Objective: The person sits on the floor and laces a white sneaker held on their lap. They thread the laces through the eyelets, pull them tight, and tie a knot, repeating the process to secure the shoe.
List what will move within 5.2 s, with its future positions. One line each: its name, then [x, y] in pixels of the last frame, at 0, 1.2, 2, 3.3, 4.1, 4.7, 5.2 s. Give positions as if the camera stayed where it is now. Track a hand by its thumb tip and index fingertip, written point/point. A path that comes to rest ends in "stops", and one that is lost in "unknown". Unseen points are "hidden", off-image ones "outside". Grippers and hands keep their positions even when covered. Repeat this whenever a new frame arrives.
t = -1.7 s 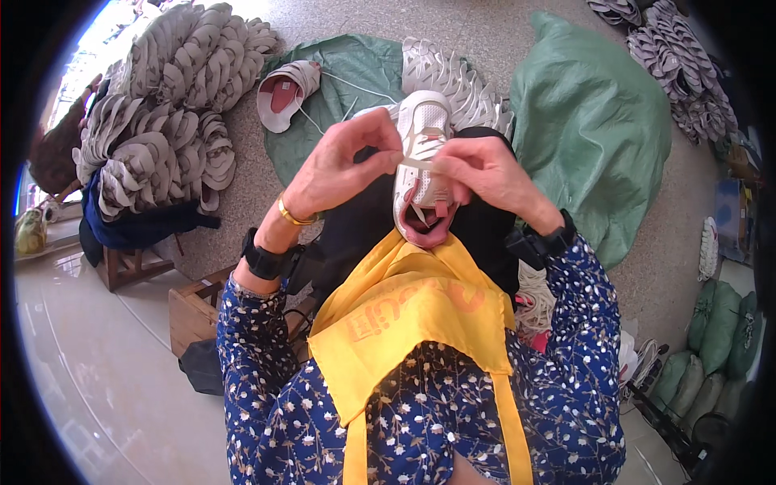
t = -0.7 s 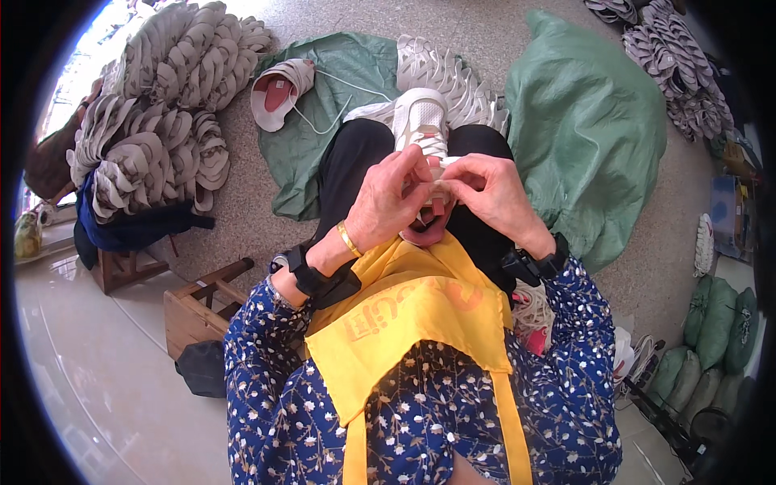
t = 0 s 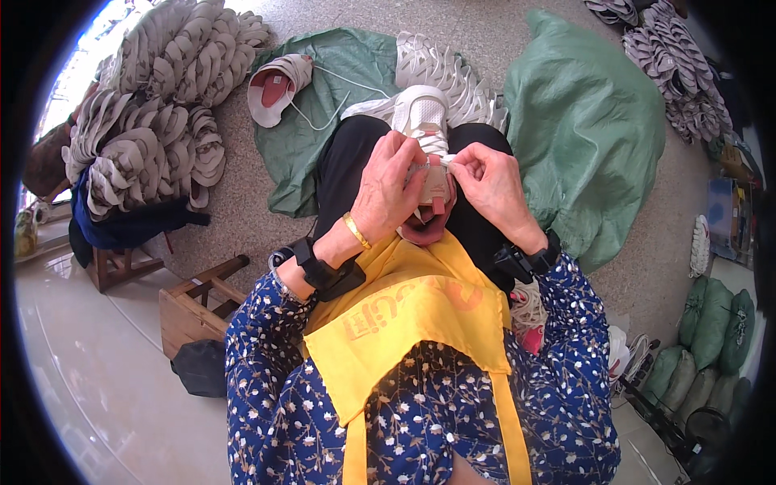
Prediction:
left hand: [420, 169]/[418, 160] [422, 162]/[417, 157] [423, 160]/[420, 156] [294, 180]/[283, 166] [341, 179]/[332, 178] [248, 214]/[242, 211] [205, 211]/[200, 212]
right hand: [454, 162]/[458, 163] [439, 157]/[442, 165] [445, 159]/[446, 166] [467, 168]/[462, 161] [499, 169]/[499, 164] [596, 193]/[595, 190] [603, 203]/[601, 199]

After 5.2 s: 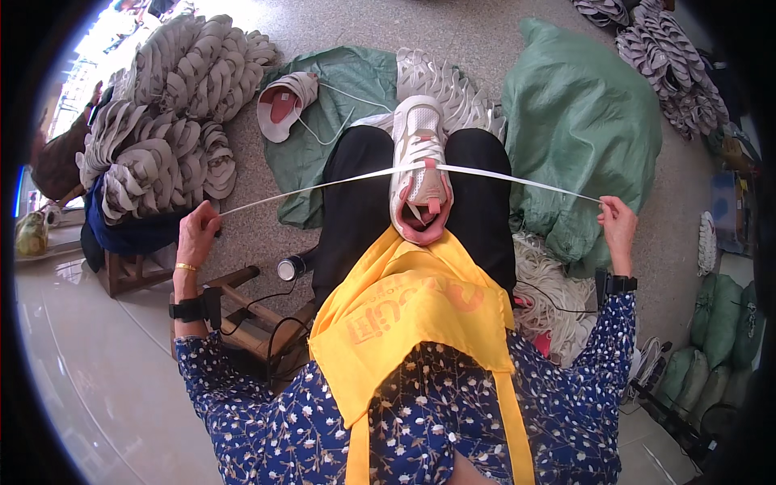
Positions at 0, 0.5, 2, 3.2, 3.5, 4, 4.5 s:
left hand: [217, 218]/[212, 219] [205, 141]/[201, 144] [386, 170]/[382, 172] [399, 174]/[393, 171] [400, 170]/[385, 169] [407, 174]/[400, 164] [411, 186]/[405, 167]
right hand: [605, 203]/[602, 199] [559, 164]/[555, 168] [451, 171]/[454, 167] [448, 171]/[458, 168] [454, 170]/[465, 167] [449, 181]/[455, 171] [455, 174]/[456, 166]

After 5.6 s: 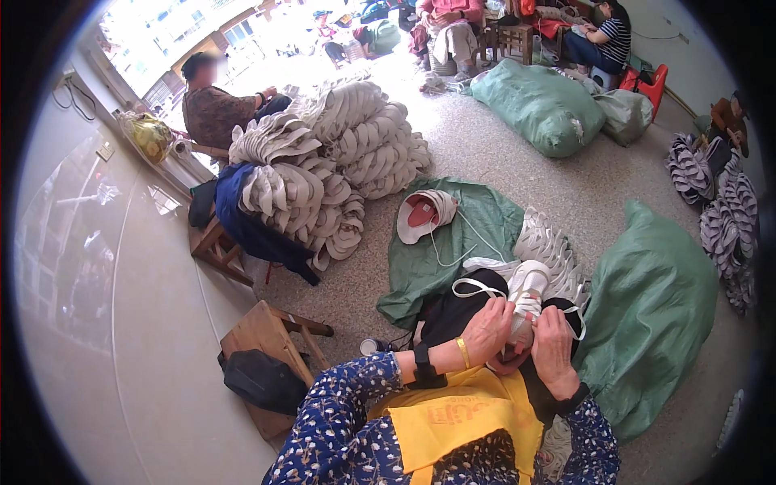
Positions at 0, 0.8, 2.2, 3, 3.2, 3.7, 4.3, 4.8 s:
white sneaker with pink lining: [520, 314] [520, 305] [528, 321] [549, 338] [550, 339] [523, 329] [516, 328] [519, 321]
flat white shoelace: [526, 307] [525, 302] [545, 326] [542, 311] [543, 310] [558, 322] [543, 322] [519, 326]
left hand: [504, 327]/[506, 314] [504, 326]/[506, 313] [498, 314]/[502, 304] [518, 313]/[525, 303] [520, 313]/[528, 300] [540, 325]/[550, 319] [543, 314]/[536, 313] [462, 291]/[454, 306]
right hand: [535, 323]/[539, 322] [511, 321]/[513, 316] [618, 344]/[611, 355] [586, 303]/[573, 313] [596, 305]/[581, 314] [636, 294]/[620, 284] [651, 312]/[642, 321] [605, 388]/[604, 400]

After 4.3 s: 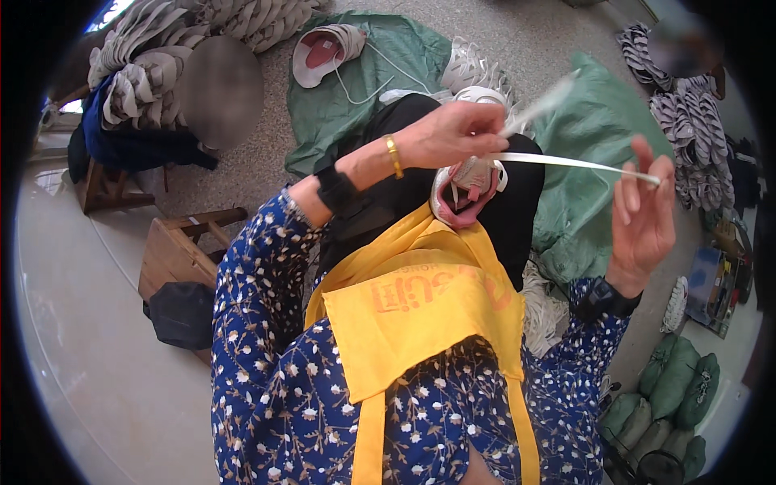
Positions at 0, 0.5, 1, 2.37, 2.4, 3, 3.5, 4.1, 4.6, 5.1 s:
flat white shoelace: [509, 155] [467, 161] stops
left hand: [503, 145]/[492, 145] [383, 118]/[375, 141] [428, 137]/[419, 126] [446, 140]/[444, 135] [444, 138]/[442, 133] [440, 138]/[438, 132] [438, 135]/[436, 133] [443, 139]/[436, 130] [438, 165]/[433, 160] [404, 158]/[398, 153]
right hand: [666, 172]/[653, 178] [573, 244]/[574, 258] [501, 172]/[507, 168] [501, 145]/[493, 153] [502, 145]/[494, 153] [488, 156]/[496, 160] [502, 153]/[508, 157] [507, 187]/[519, 170] [507, 191]/[511, 185] [531, 187]/[531, 183]

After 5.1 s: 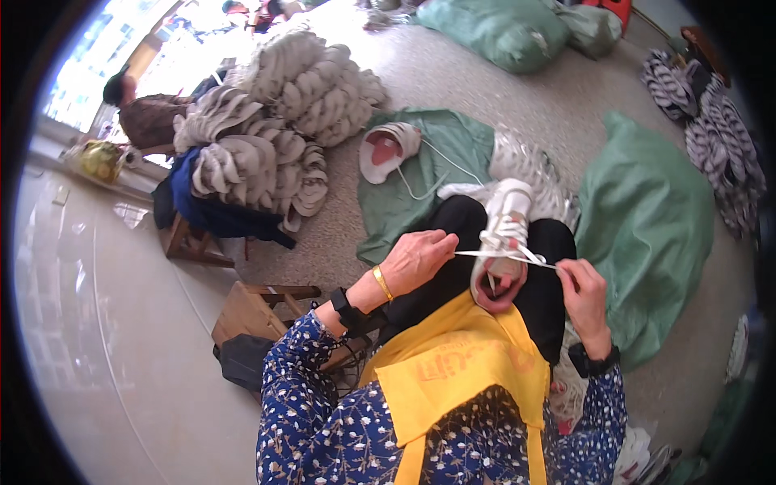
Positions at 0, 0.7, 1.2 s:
left hand: [452, 255]/[446, 252] [394, 246]/[387, 244] [382, 242]/[375, 240]
right hand: [563, 269]/[564, 265] [600, 282]/[598, 277] [614, 285]/[612, 279]

